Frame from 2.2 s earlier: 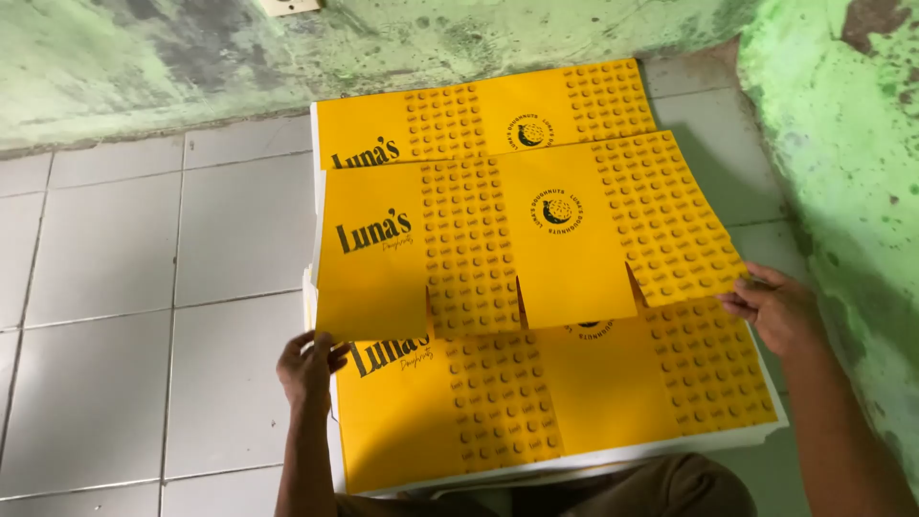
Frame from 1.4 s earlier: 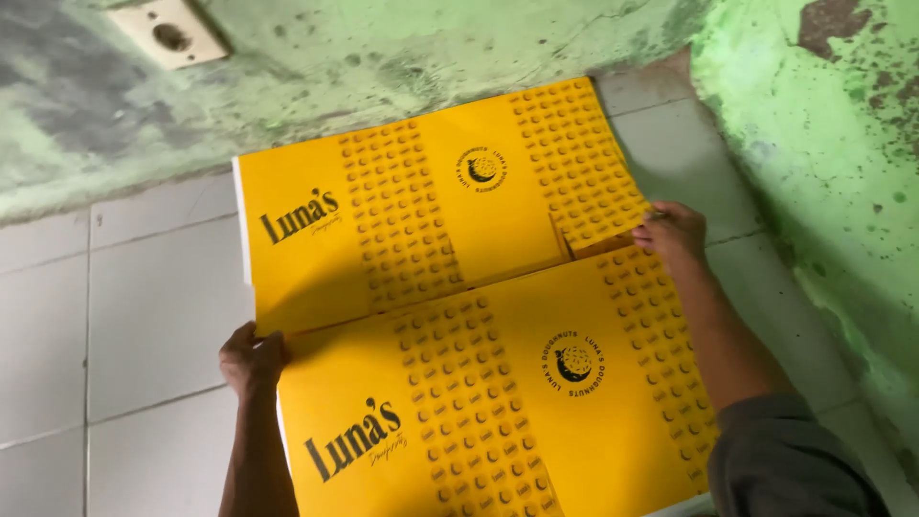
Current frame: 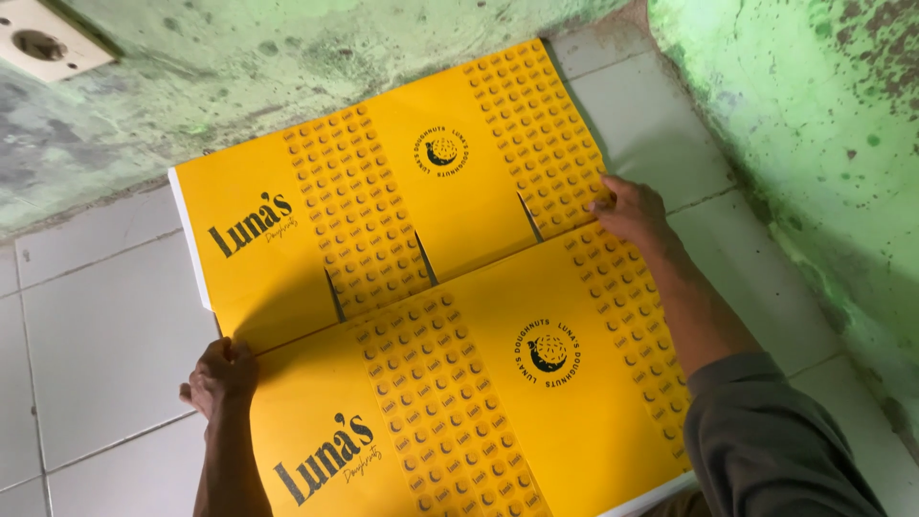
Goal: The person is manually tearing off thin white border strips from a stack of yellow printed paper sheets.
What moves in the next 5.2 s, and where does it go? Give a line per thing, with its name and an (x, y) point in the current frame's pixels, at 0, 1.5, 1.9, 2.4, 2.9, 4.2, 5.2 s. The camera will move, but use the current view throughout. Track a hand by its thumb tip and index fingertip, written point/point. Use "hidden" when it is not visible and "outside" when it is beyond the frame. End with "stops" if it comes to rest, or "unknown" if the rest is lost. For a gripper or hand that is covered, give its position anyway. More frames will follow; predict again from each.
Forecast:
yellow printed paper sheet: (395, 201) (288, 379) stops
yellow printed paper sheet: (481, 388) (515, 382) (504, 387) (494, 402) (475, 485) (492, 455) (502, 433)
left hand: (237, 347)/(233, 343) outside outside outside outside (168, 509)/(208, 511) outside
right hand: (592, 200)/(604, 176) (597, 508)/(598, 500) outside outside outside (228, 467)/(234, 473) (252, 416)/(261, 423)

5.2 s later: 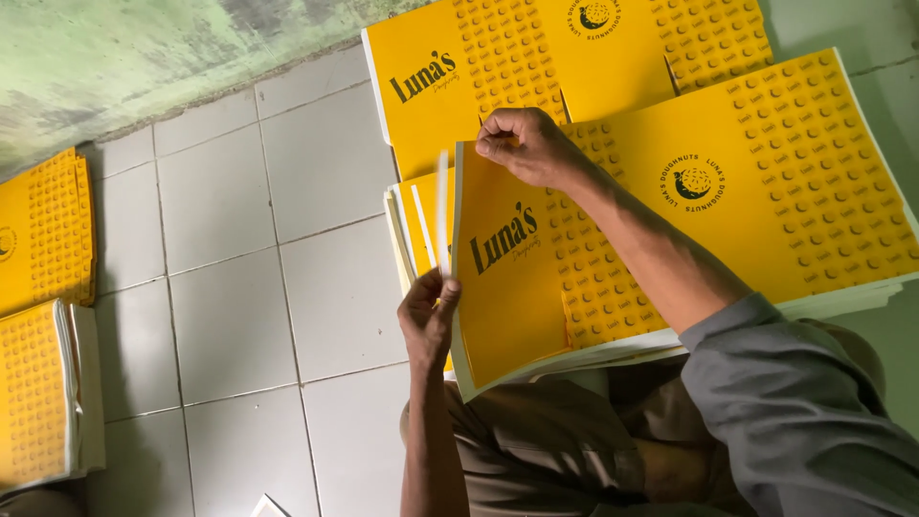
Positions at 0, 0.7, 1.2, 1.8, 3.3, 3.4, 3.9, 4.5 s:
yellow printed paper sheet: (653, 223) (643, 220) (647, 218) (630, 220) (629, 225) (627, 226) (648, 208) (644, 222)
thin white paper border strip: (444, 251) (450, 285) (445, 313) (436, 353) (477, 369) (476, 366) (532, 352) (574, 343)
left hand: (456, 276)/(455, 279) (456, 326)/(453, 348) (473, 352)/(461, 372) (460, 385)/(458, 408) (469, 340)/(460, 345) (461, 338)/(451, 340) (477, 342)/(478, 336) (588, 351)/(582, 355)
right hand: (481, 149)/(487, 154) (478, 131)/(480, 135) (483, 114)/(490, 119) (445, 128)/(452, 100) (543, 342)/(548, 353) (542, 343)/(549, 355) (571, 331)/(567, 339) (572, 333)/(578, 340)

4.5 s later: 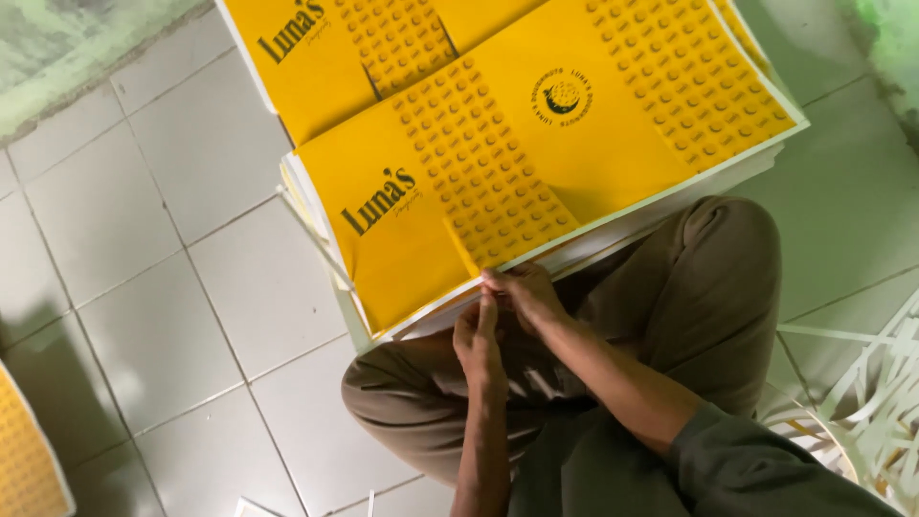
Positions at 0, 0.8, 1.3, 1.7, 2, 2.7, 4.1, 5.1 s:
yellow printed paper sheet: (524, 151) (524, 153) (524, 158) (528, 149) (520, 145) (527, 143) (499, 151) (488, 170)
thin white paper border strip: (481, 281) (515, 270) (521, 263) (523, 253) (534, 249) (556, 241) (567, 239) (575, 247)
left hand: (488, 287)/(489, 291) (488, 257)/(491, 264) (489, 247)/(489, 245) (502, 245)/(497, 248) (489, 239)/(479, 248) (538, 227)/(537, 245) (496, 238)/(507, 247) (598, 203)/(604, 229)
right hand: (481, 272)/(488, 278) (522, 264)/(527, 263) (503, 258)/(506, 265) (514, 259)/(513, 268) (561, 237)/(566, 244) (557, 231)/(557, 241) (627, 194)/(639, 199) (636, 204)/(641, 206)

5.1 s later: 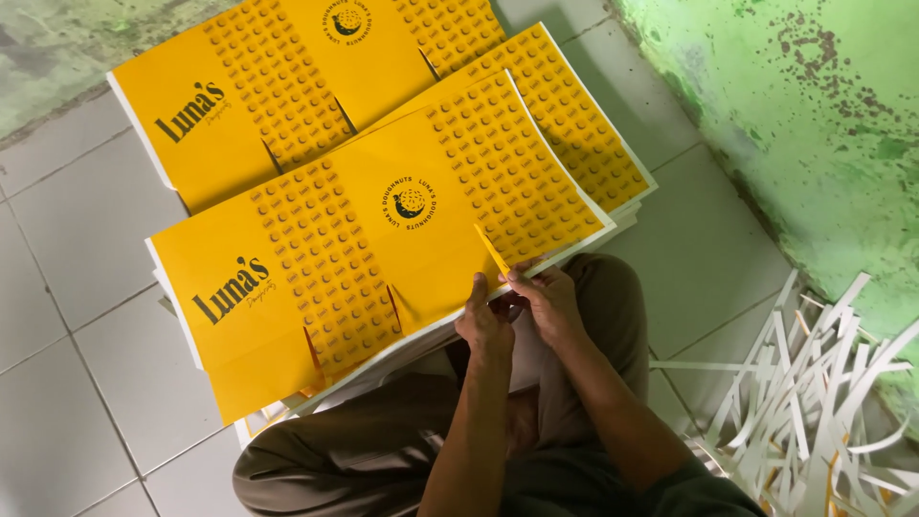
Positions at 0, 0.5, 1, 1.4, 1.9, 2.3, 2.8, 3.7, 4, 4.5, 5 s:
yellow printed paper sheet: (370, 247) (367, 248) (358, 256) (357, 253) (361, 258) (352, 248) (351, 237) (350, 231) (355, 232) stops
thin white paper border strip: (459, 313) (447, 321) (451, 306) (444, 293) (452, 302) (467, 308) (521, 176) (528, 141) (542, 161) (569, 183) (589, 216)
left hand: (476, 271)/(488, 293) (466, 276)/(468, 296) (533, 237)/(543, 251) (540, 235)/(536, 247) (550, 246)/(540, 256) (542, 245)/(559, 259) (460, 86)/(375, 8) (451, 74)/(435, 69) (452, 67)/(438, 63) (456, 60)/(439, 62) (456, 45)/(435, 50)
right hand: (506, 271)/(515, 271) (585, 211)/(603, 210) (565, 246)/(576, 228) (580, 223)/(578, 219) (557, 207)/(556, 210) (529, 159)/(528, 154) (525, 181)/(515, 170) (501, 62)/(500, 89) (516, 103)/(526, 128) (556, 136)/(551, 145) (567, 188)/(567, 196)

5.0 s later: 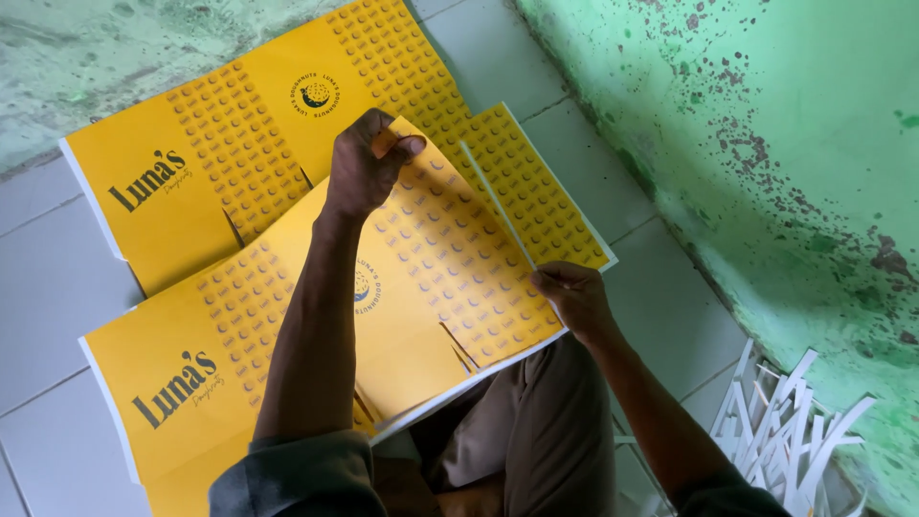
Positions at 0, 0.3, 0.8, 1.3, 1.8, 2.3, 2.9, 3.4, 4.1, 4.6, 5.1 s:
yellow printed paper sheet: (319, 327) (321, 330) (325, 334) (330, 329) (339, 309) (329, 327) (318, 333) (319, 317) stops
thin white paper border strip: (553, 302) (556, 299) (566, 297) (571, 328) (475, 322) (411, 386) (290, 454) outside (779, 512) outside outside
left hand: (419, 141)/(399, 144) (418, 142)/(397, 139) (425, 136)/(404, 137) (440, 190)/(403, 148) (374, 447)/(344, 413) (312, 456)/(300, 453) outside/(216, 514) outside outside outside outside/(645, 507)
right hand: (531, 273)/(531, 280) (548, 260)/(542, 273) (556, 278)/(556, 285) (587, 281)/(582, 286) (475, 343)/(474, 325) (375, 417)/(329, 416) (308, 468)/(276, 480) outside outside/(889, 512) outside outside

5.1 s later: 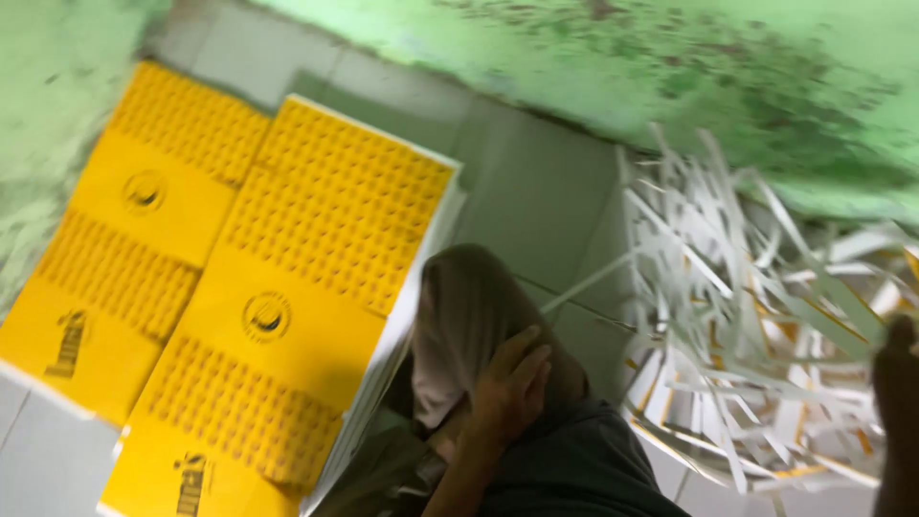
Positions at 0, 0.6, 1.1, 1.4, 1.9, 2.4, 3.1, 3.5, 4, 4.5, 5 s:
yellow printed paper sheet: (251, 352) (226, 396) (231, 398) (228, 398) (187, 321) (137, 259) (147, 246) (143, 250) (162, 239) stops
yellow printed paper sheet: (359, 161) (359, 161) (359, 161) (359, 161) (359, 161) (359, 161) (359, 161) (359, 161) (335, 294) (326, 282) (283, 323)
thin white paper border strip: hidden hidden hidden hidden outside outside outside outside (167, 514) outside outside
left hand: (542, 363)/(543, 348) outside outside outside (158, 513)/(138, 515) (132, 447)/(125, 444) (139, 432)/(142, 429) (120, 426)/(126, 429) (235, 493)/(223, 513) outside outside
right hand: (854, 290)/(892, 320) (425, 204)/(432, 173) (395, 265)/(413, 231) (390, 262)/(405, 235) (352, 177)/(361, 162) (267, 119)/(272, 103) (279, 131)/(296, 128) (256, 143)/(271, 126) (340, 246)/(324, 217) (415, 317)/(383, 281) (339, 474)/(311, 445)

